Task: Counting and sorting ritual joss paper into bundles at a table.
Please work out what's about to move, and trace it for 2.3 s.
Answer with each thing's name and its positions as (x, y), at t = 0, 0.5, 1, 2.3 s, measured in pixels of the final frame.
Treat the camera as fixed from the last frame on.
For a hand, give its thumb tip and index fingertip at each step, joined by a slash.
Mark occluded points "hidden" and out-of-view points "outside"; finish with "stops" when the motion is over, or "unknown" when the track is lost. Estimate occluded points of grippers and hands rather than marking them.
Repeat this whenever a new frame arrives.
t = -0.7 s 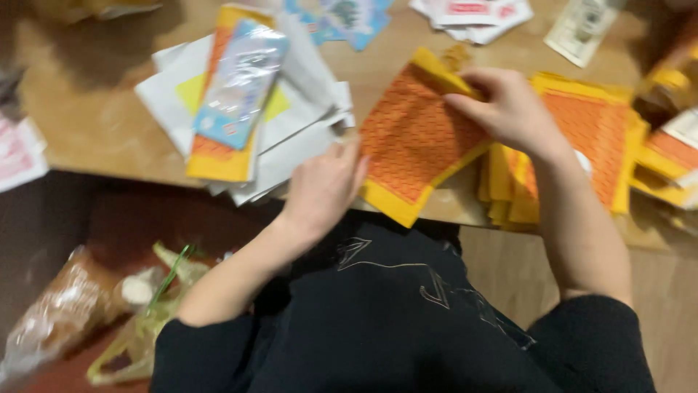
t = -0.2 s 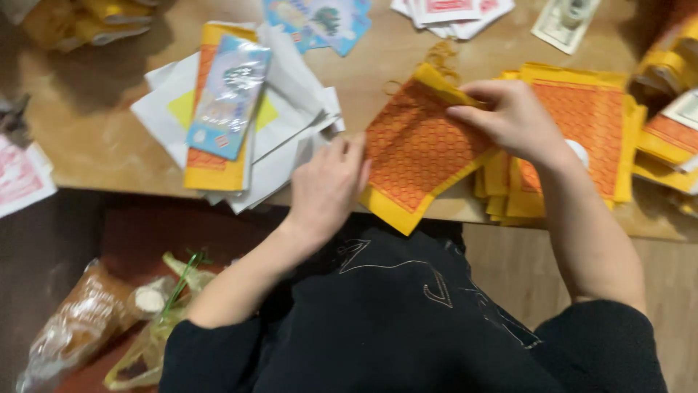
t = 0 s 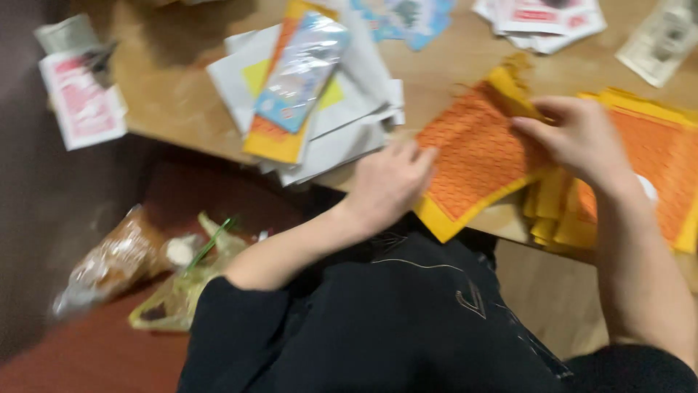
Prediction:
orange and yellow joss paper sheet: (478, 151) (464, 156) (471, 154) (483, 222)
left hand: (425, 166)/(424, 147) (381, 130)/(379, 120) (426, 157)/(429, 142) (433, 228)/(483, 214)
right hand: (513, 124)/(525, 113) (507, 121)/(522, 93) (508, 124)/(515, 92) (503, 244)/(490, 190)

